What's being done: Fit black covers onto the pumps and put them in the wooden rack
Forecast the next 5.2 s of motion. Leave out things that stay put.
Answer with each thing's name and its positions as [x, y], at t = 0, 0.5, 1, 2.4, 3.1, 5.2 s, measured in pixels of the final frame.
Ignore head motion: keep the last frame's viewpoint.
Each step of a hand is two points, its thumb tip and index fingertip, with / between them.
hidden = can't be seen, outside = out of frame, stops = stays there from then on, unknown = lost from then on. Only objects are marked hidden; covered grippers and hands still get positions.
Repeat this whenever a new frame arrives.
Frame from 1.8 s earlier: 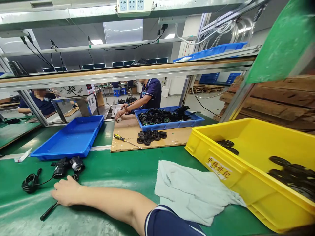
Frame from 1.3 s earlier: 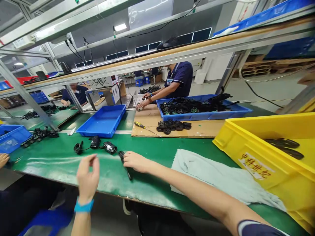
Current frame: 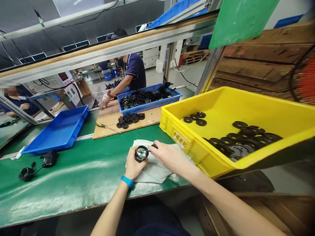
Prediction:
black pump with bundled cord: [141, 154] [139, 153] [137, 153] [136, 155] [135, 154] [138, 157]
left hand: [146, 159]/[141, 148] [142, 156]/[138, 147] [139, 155]/[136, 146] [136, 156]/[135, 146] [141, 158]/[135, 146] [134, 150]/[141, 146]
right hand: [157, 151]/[151, 150] [150, 151]/[145, 146] [149, 149]/[146, 143] [141, 154]/[148, 158] [143, 148]/[145, 152] [144, 148]/[143, 150]

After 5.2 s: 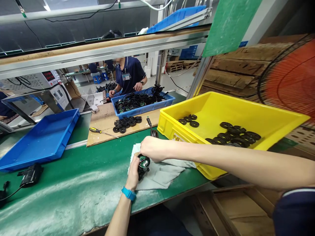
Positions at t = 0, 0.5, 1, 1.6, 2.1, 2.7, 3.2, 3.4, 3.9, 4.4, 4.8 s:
left hand: [138, 157]/[144, 152] [137, 159]/[143, 156] [138, 162]/[144, 157] [149, 167]/[143, 155] [148, 164]/[140, 154] [148, 165]/[140, 154] [148, 164]/[140, 154] [148, 164]/[141, 153] [145, 164]/[140, 157] [145, 163]/[142, 158] [147, 164]/[144, 159]
right hand: [149, 154]/[148, 156] [153, 162]/[152, 165] [150, 160]/[147, 163] [149, 160]/[153, 166] [147, 157]/[150, 165] [148, 160]/[149, 166] [143, 157]/[148, 160] [146, 160]/[150, 162] [144, 156]/[147, 159] [142, 151]/[144, 153] [148, 150]/[143, 149]

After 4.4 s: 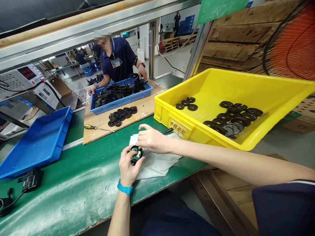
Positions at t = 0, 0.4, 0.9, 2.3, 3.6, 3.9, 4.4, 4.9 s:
black pump with bundled cord: [136, 154] [138, 155] [134, 153] [149, 158] [144, 158] stops
round black slotted cover: hidden hidden hidden hidden hidden [109, 121] [113, 150] [114, 161]
left hand: [142, 157]/[138, 152] [144, 157]/[140, 153] [139, 154]/[134, 151] [157, 164]/[152, 156] [113, 128]/[112, 125] [113, 124]/[114, 123] [107, 146]/[110, 146] [119, 159]/[114, 152]
right hand: [137, 145]/[139, 146] [144, 143]/[139, 142] [141, 140]/[137, 143] [155, 145]/[162, 150] [153, 146]/[159, 151] stops

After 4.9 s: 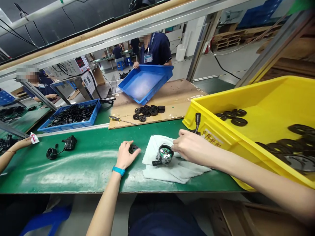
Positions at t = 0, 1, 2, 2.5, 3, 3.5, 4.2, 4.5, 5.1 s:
round black slotted cover: [133, 149] [164, 153] [164, 152] [164, 150] [164, 150] [166, 148] [166, 149] [166, 150] [165, 152]
left hand: [138, 149]/[134, 142] [168, 157]/[167, 146] [170, 156]/[168, 145] [168, 156]/[170, 147] [170, 157]/[170, 146] [170, 156]/[170, 144] [168, 156]/[171, 145] [169, 158]/[171, 146] [162, 142]/[164, 143]
right hand: [178, 147]/[184, 155] [178, 147]/[182, 153] [176, 147]/[181, 153] [178, 146]/[182, 153] [175, 144]/[180, 152] [181, 151]/[171, 145] [171, 148]/[165, 137] [170, 147]/[164, 135] [167, 146]/[161, 136]

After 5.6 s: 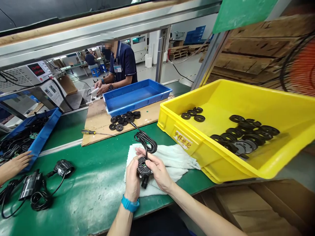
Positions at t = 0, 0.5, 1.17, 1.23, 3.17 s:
black pump with bundled cord: [144, 169] [144, 168] [142, 161] [148, 172] hidden
round black slotted cover: [144, 166] [144, 166] [142, 159] hidden hidden
left hand: [137, 159]/[143, 155] [139, 160]/[143, 153] [153, 153]/[127, 98] [166, 150]/[150, 110] [205, 182]/[195, 140]
right hand: [144, 160]/[138, 149] [144, 160]/[139, 147] [144, 159]/[138, 154] [144, 159]/[139, 159] unknown

